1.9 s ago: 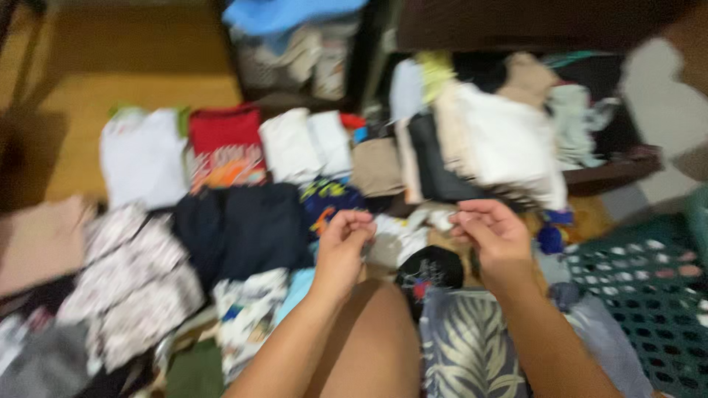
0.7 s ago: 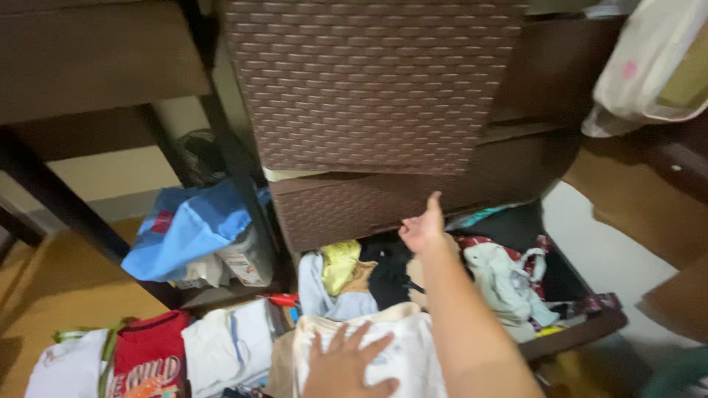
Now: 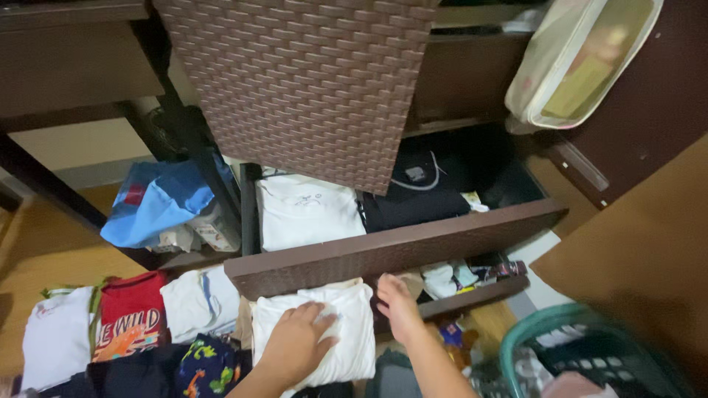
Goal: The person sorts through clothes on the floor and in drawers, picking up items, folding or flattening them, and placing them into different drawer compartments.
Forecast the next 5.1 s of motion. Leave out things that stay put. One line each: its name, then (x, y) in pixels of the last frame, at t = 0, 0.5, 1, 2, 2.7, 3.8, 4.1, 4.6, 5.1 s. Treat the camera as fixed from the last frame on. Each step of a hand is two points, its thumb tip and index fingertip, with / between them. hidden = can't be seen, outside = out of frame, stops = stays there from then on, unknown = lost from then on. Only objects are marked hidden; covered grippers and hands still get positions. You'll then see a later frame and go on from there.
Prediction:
brown plastic drawer: (404, 250) (404, 250) (404, 250) (404, 250) (404, 250) (404, 250) (404, 250) (412, 258) (436, 299)
brown woven-pattern cabinet door: (310, 88) (288, 13) outside (254, 80) stops
small white garment: (326, 329) (326, 329) (326, 329) (323, 325) (391, 374) stops
cream T-shirt with black print: (267, 299) (267, 299) (267, 299) (267, 299) (299, 342) (375, 231) (306, 199) (295, 217) (295, 217)
gray shirt with black collar: hidden hidden hidden hidden hidden (192, 373) (197, 360) (208, 344) (133, 365)
left hand: (333, 345)/(333, 319) (327, 338)/(337, 309) (319, 332)/(333, 302) (252, 339)/(280, 342) (282, 377)/(286, 370) (167, 385)/(148, 335) (168, 378)/(152, 335) (168, 370)/(158, 333) (72, 397)/(95, 340)
right hand: (395, 280)/(387, 285) (348, 174)/(376, 140) (373, 126)/(402, 60) (312, 356)/(305, 323) outside/(282, 346) (421, 215)/(393, 198) (294, 246)/(285, 215) (321, 265)/(354, 269) (335, 309)/(370, 308)

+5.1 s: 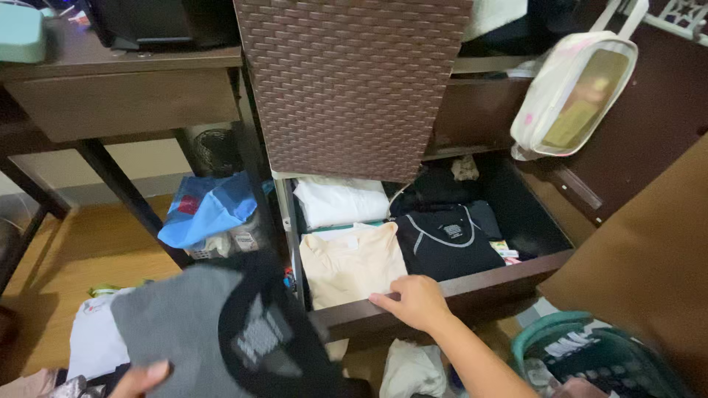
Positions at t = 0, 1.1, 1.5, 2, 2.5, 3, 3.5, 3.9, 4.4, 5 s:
brown plastic drawer: (459, 296) (513, 269) stops
brown woven-pattern cabinet door: (348, 88) (348, 88) (352, 38) (342, 14) (347, 16) outside (347, 23) (337, 50) stops
gray shirt with black collar: (216, 332) (383, 255) (383, 255) (383, 255) (383, 255) (383, 255) (383, 255) (383, 255) (379, 251) (500, 160)
beige cord strap: (400, 191) (400, 191) (408, 165) (416, 140) (475, 56) (462, 67) (452, 75) stops
left hand: (176, 350)/(182, 312) (388, 309)/(399, 300) (451, 166)/(432, 102) (433, 180)/(418, 122) (426, 194)/(409, 144) (427, 140)/(439, 92) (370, 143)/(400, 117) (361, 301)/(354, 247) (333, 280)/(347, 247) (461, 157)/(456, 138)
right hand: (373, 300)/(402, 302) (387, 225)/(404, 184) (405, 197)/(406, 182) (421, 174)/(425, 174) outside (501, 3)/(490, 7) (446, 239)/(440, 228) (443, 259)/(441, 251) (417, 248)/(424, 260) (539, 149)/(525, 142)

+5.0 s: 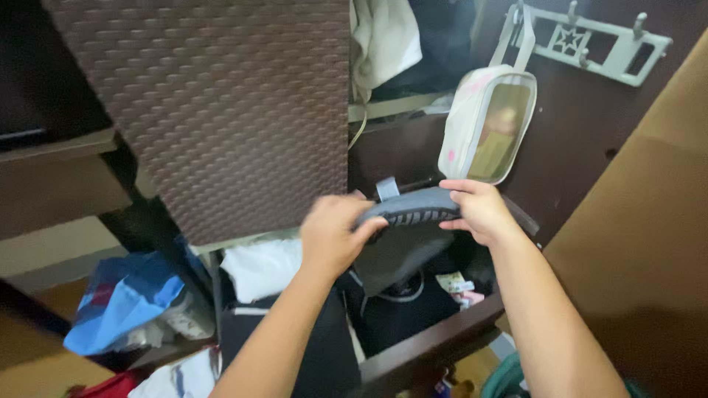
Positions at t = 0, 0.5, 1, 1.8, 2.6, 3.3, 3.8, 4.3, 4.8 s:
gray shirt with black collar: (407, 221) (409, 309) (390, 214) (365, 240) (359, 240) stops
dark T-shirt with white neck trim: (310, 348) (310, 348) (310, 348) (310, 348) (282, 334) (275, 294) (280, 328) (279, 329) (291, 321)
left hand: (370, 223)/(362, 204) (381, 288)/(344, 283) (359, 249)/(381, 230) (338, 246)/(336, 248) (244, 352)/(211, 346) (252, 348)/(217, 330) (291, 346)/(273, 306) (294, 376)/(281, 327) (249, 359)/(266, 326)
right hand: (450, 196)/(439, 190) (445, 289)/(442, 292) (425, 228)/(415, 215) (390, 219)/(398, 214) (322, 334)/(347, 321) (319, 285)/(322, 275) (285, 358)/(285, 303) (283, 355)/(292, 305) (342, 309)/(366, 300)

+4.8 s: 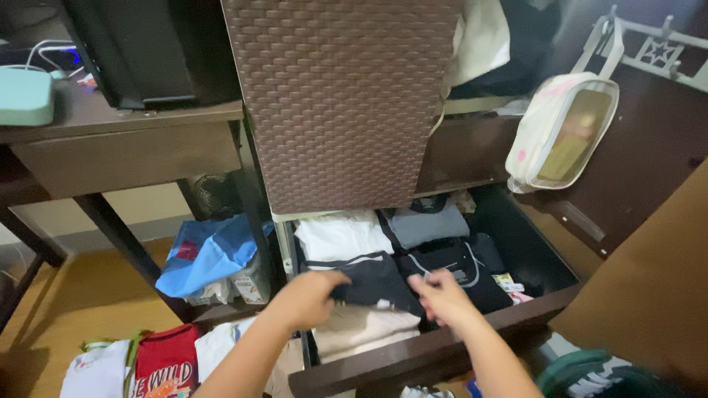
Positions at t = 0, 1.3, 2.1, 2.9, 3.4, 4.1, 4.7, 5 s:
dark T-shirt with white neck trim: (363, 284) (448, 268) stops
left hand: (334, 305)/(347, 281) (479, 330)/(457, 273) (413, 324)/(409, 301) outside outside/(373, 388) outside (400, 370)/(435, 383) (430, 376)/(458, 379)
right hand: (410, 281)/(428, 279) (491, 326)/(463, 275) (464, 326)/(462, 301) outside outside/(435, 391) outside outside/(468, 387) outside/(510, 355)

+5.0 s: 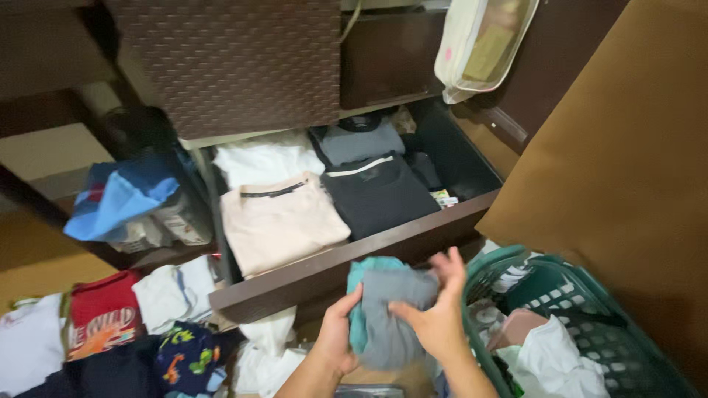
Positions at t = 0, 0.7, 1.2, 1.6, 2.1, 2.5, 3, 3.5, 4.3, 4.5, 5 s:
gray and teal underwear bundle: (387, 312) (351, 279) (472, 206) (458, 171) (457, 145) (427, 145) (424, 153) stops
left hand: (359, 285)/(389, 285) (334, 269)/(355, 254) (440, 191)/(414, 162) (421, 151)/(447, 152) (418, 187)/(405, 169) (414, 198)/(409, 174) (410, 203)/(409, 179) (241, 271)/(247, 257) outside outside outside
right hand: (396, 304)/(435, 255) (378, 274)/(380, 247) (473, 218)/(473, 201) (473, 156)/(460, 159) (461, 133)/(464, 133) (419, 151)/(431, 134) (422, 150)/(433, 130) (273, 201)/(261, 177) outside outside outside

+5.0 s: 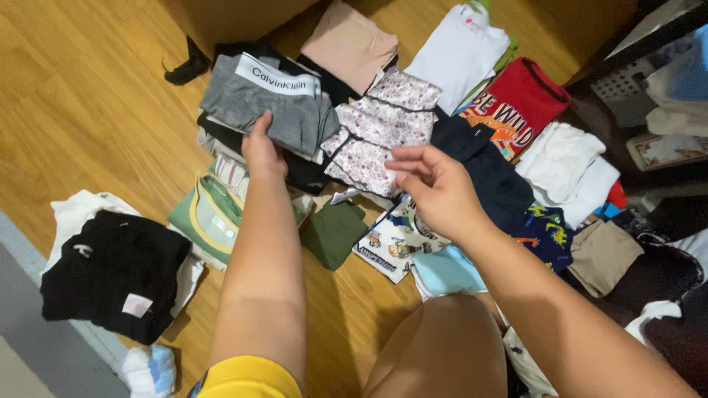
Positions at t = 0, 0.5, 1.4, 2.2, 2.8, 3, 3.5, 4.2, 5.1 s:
gray Calvin Klein underwear: (269, 102) (365, 123) outside outside outside outside outside outside outside
white underwear with red lettering: hidden (332, 113) outside outside hidden outside outside hidden hidden
left hand: (266, 113)/(261, 110) (390, 154)/(375, 130) outside outside outside outside outside outside outside
right hand: (400, 177)/(395, 157) (437, 194)/(445, 162) outside outside outside outside outside outside outside

